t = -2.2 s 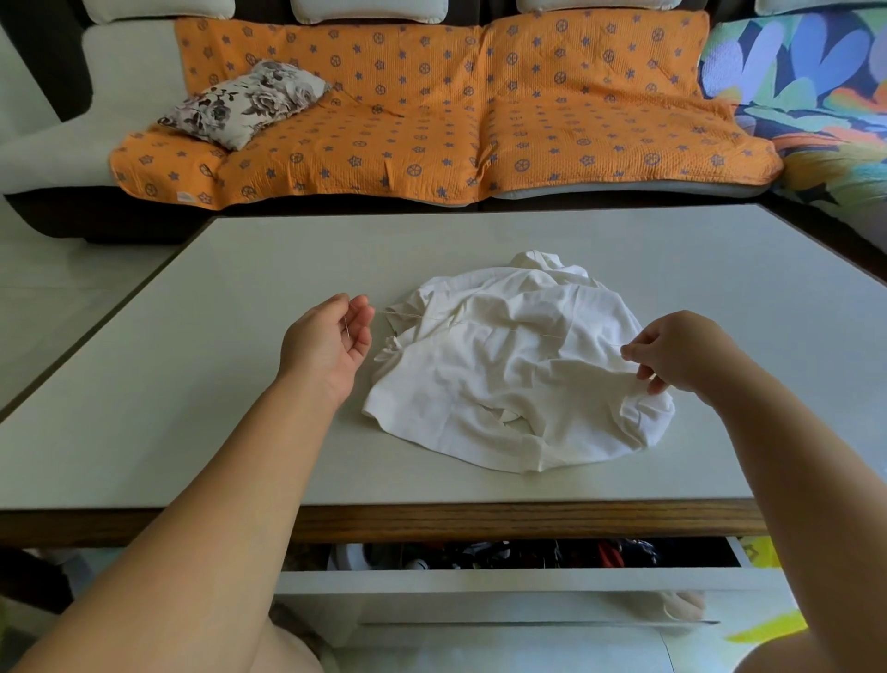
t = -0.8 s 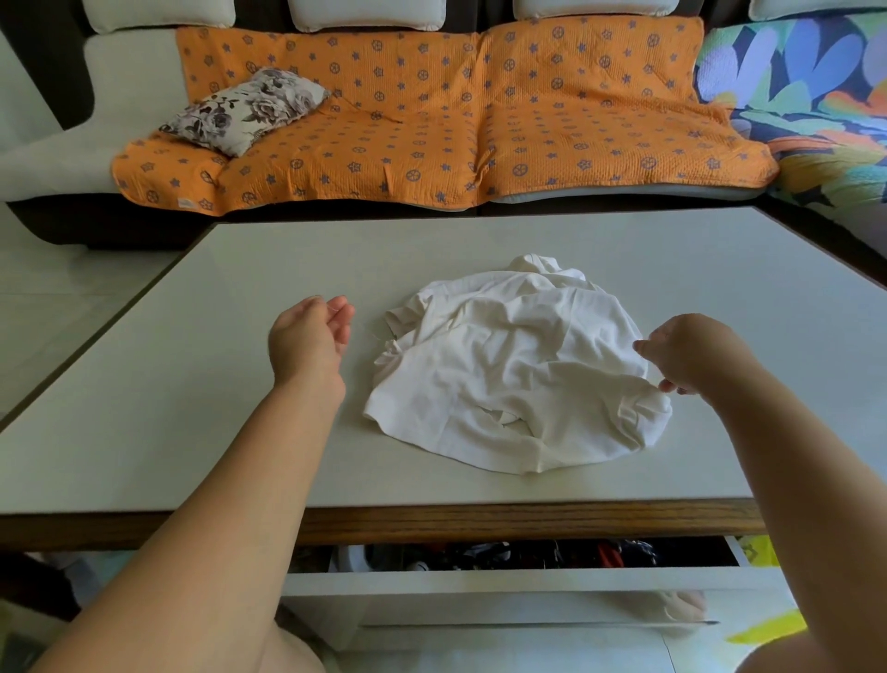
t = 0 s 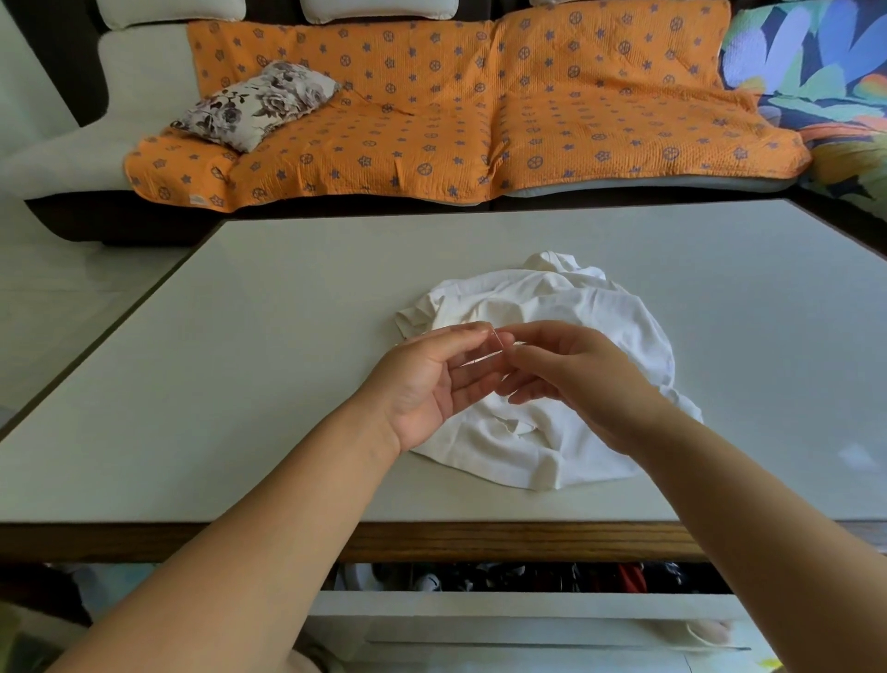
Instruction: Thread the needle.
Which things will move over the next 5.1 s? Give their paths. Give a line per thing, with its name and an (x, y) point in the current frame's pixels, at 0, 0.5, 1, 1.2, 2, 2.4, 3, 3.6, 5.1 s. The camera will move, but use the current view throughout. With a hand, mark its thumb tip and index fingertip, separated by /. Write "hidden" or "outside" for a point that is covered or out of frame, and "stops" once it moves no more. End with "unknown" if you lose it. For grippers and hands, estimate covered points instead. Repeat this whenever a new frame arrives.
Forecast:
small sewing needle: (498, 337) (492, 336) (506, 351) (505, 349) (491, 346) (472, 323) (471, 322) (442, 312) (497, 357)
thin white thread: (504, 347) (508, 336) (511, 354) (511, 352) (504, 351) (516, 369) (536, 333) (497, 378) (502, 353)
left hand: (489, 333)/(498, 329) (492, 340)/(495, 334) (504, 352)/(513, 347) (501, 354)/(512, 344) (488, 343)/(497, 348) (468, 326)/(475, 326) (466, 324)/(473, 324) (441, 311)/(445, 310) (496, 358)/(488, 337)
right hand: (506, 345)/(489, 342) (537, 340)/(515, 343) (511, 353)/(515, 374) (517, 350)/(514, 365) (539, 321)/(508, 359) (526, 373)/(526, 386) (570, 322)/(544, 340) (527, 382)/(513, 396) (507, 343)/(499, 369)

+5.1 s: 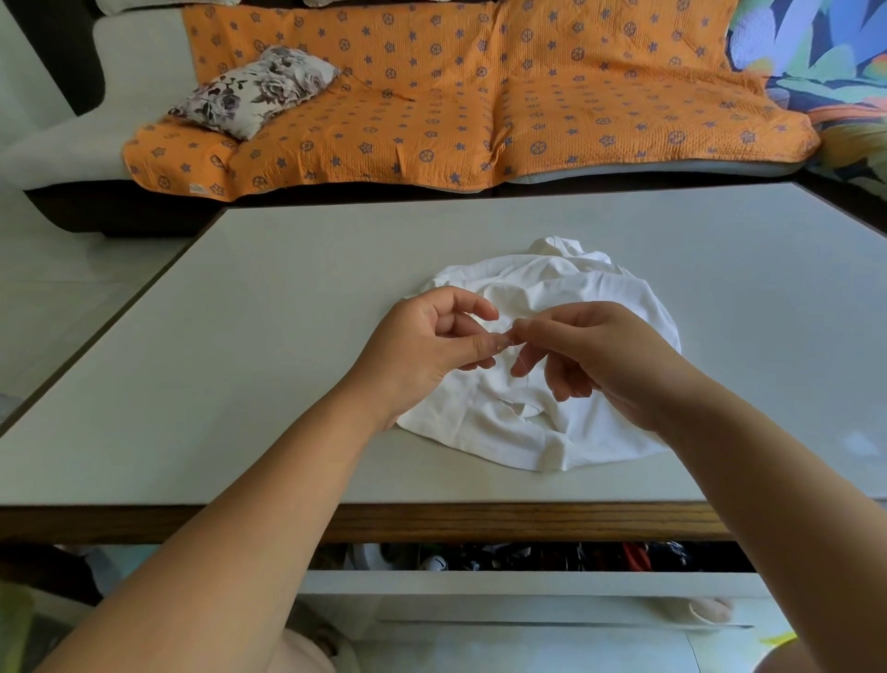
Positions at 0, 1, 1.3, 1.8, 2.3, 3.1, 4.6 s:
small sewing needle: (504, 339) (504, 347) (509, 347) (505, 354) (500, 353) (486, 351) (471, 346)
thin white thread: (510, 334) (510, 340) (512, 342) (507, 349) (511, 349) (489, 362) (471, 358)
left hand: (504, 340)/(495, 319) (502, 346)/(514, 333) (508, 347)/(515, 337) (508, 351)/(509, 349) (498, 353)/(506, 353) (486, 346)/(491, 349) (478, 347)/(472, 347)
right hand: (515, 324)/(507, 351) (513, 333)/(513, 359) (511, 340)/(514, 363) (507, 344)/(510, 365) (519, 347)/(515, 370) (491, 358)/(490, 368) (478, 365)/(473, 371)

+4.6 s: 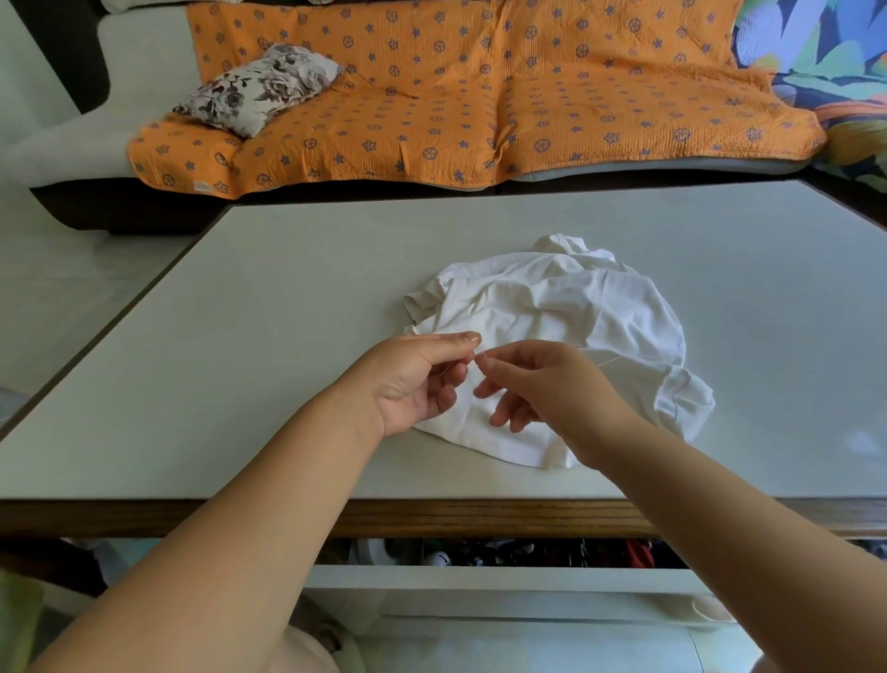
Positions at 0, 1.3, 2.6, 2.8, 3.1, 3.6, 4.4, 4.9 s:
small sewing needle: (475, 343) (451, 316) (438, 309) (438, 310) (445, 314) (455, 321) (437, 319) (433, 317)
thin white thread: (475, 355) (510, 383) (521, 373) (526, 348) (516, 312) (479, 356) (523, 352) (541, 347)
left hand: (482, 344)/(477, 344) (456, 318)/(447, 321) (442, 312)/(435, 316) (442, 313)/(435, 317) (450, 318)/(443, 320) (457, 324)/(450, 326) (442, 322)/(435, 323) (433, 320)/(429, 321)
right hand: (483, 362)/(478, 367) (550, 428)/(558, 436) (590, 431)/(595, 433) (607, 375)/(617, 390) (591, 302)/(579, 321) (502, 367)/(498, 380) (609, 374)/(611, 389) (651, 368)/(653, 383)

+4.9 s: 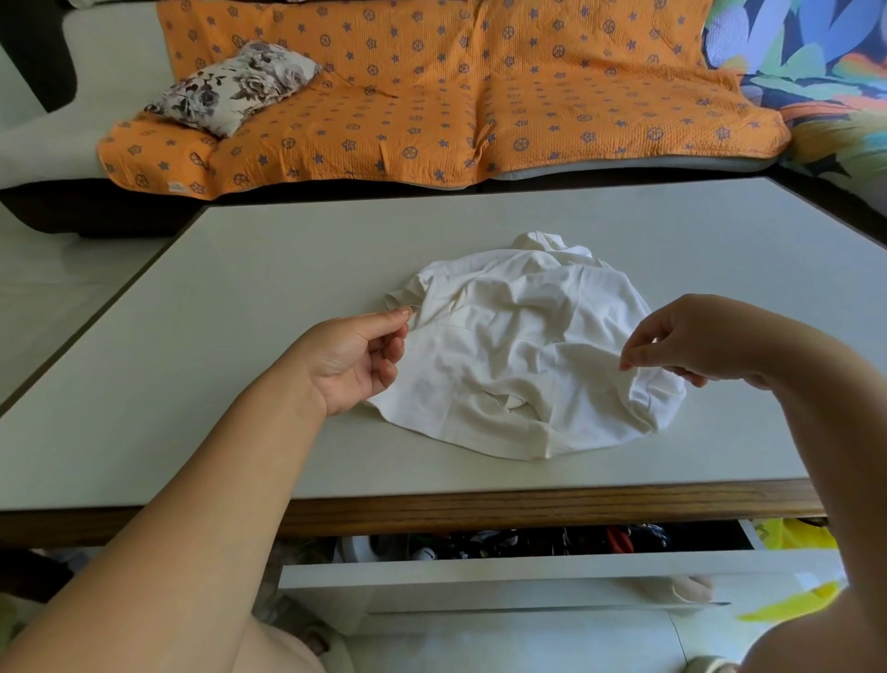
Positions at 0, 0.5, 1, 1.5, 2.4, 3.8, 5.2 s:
small sewing needle: (412, 314) (409, 313) (461, 344) (451, 345) (436, 307) hidden hidden
thin white thread: (518, 341) (524, 329) (465, 351) (480, 362) (478, 341) (529, 369) (512, 345)
left hand: (413, 317)/(408, 318) (409, 319)/(403, 321) (460, 354)/(464, 354) (450, 350)/(452, 350) (440, 308)/(429, 307) (486, 334)/(491, 293) (438, 340)/(454, 358)
right hand: (625, 359)/(627, 373) (659, 331)/(656, 346) (473, 370)/(454, 343) (506, 362)/(506, 382) (510, 348)/(511, 368) (532, 358)/(540, 375) (575, 338)/(578, 353)

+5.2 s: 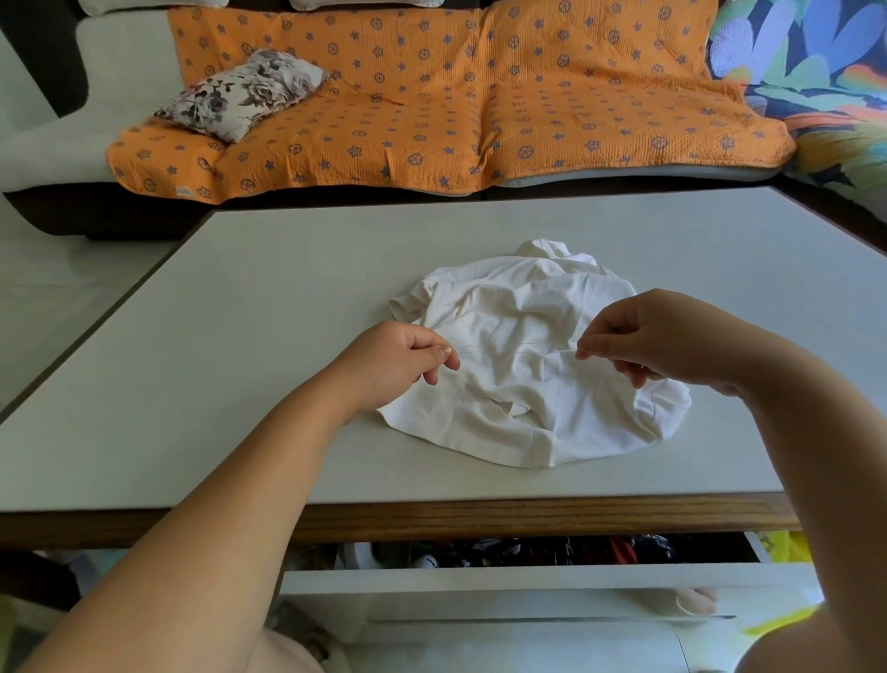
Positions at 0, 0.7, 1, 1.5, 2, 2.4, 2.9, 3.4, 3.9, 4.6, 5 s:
thin white thread: (517, 352) (513, 357) (513, 350) (533, 361) (535, 357) (534, 350) (531, 349) (539, 343) (548, 343) (529, 316) (526, 306)
left hand: (443, 347)/(458, 364) (438, 364)/(449, 385) (427, 365)/(440, 386) (533, 383)/(530, 318) (540, 358)/(540, 378) (517, 353)/(522, 375) (507, 365)/(509, 354) (535, 337)/(565, 342) (544, 341)/(567, 371) (518, 311)/(538, 342) (516, 307)/(542, 333)
right hand: (580, 346)/(582, 361) (581, 332)/(581, 351) (591, 324)/(592, 342) (540, 345)/(543, 365) (538, 340)/(542, 360) (558, 330)/(556, 347) (561, 330)/(559, 345) (548, 332)/(549, 351) (554, 327)/(554, 348) (552, 335)/(527, 324) (540, 310)/(521, 308)

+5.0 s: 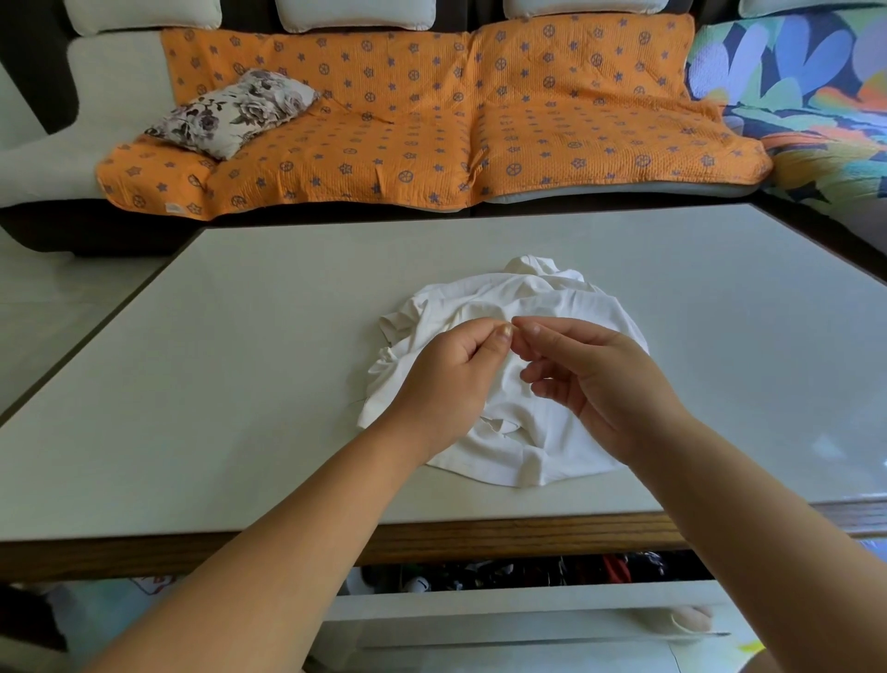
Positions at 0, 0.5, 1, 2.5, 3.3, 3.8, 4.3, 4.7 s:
left hand: (503, 327)/(529, 353) (501, 328)/(529, 351) (506, 331)/(535, 342) (514, 340)/(530, 374) (509, 332)/(531, 343) (504, 330)/(523, 341) stops

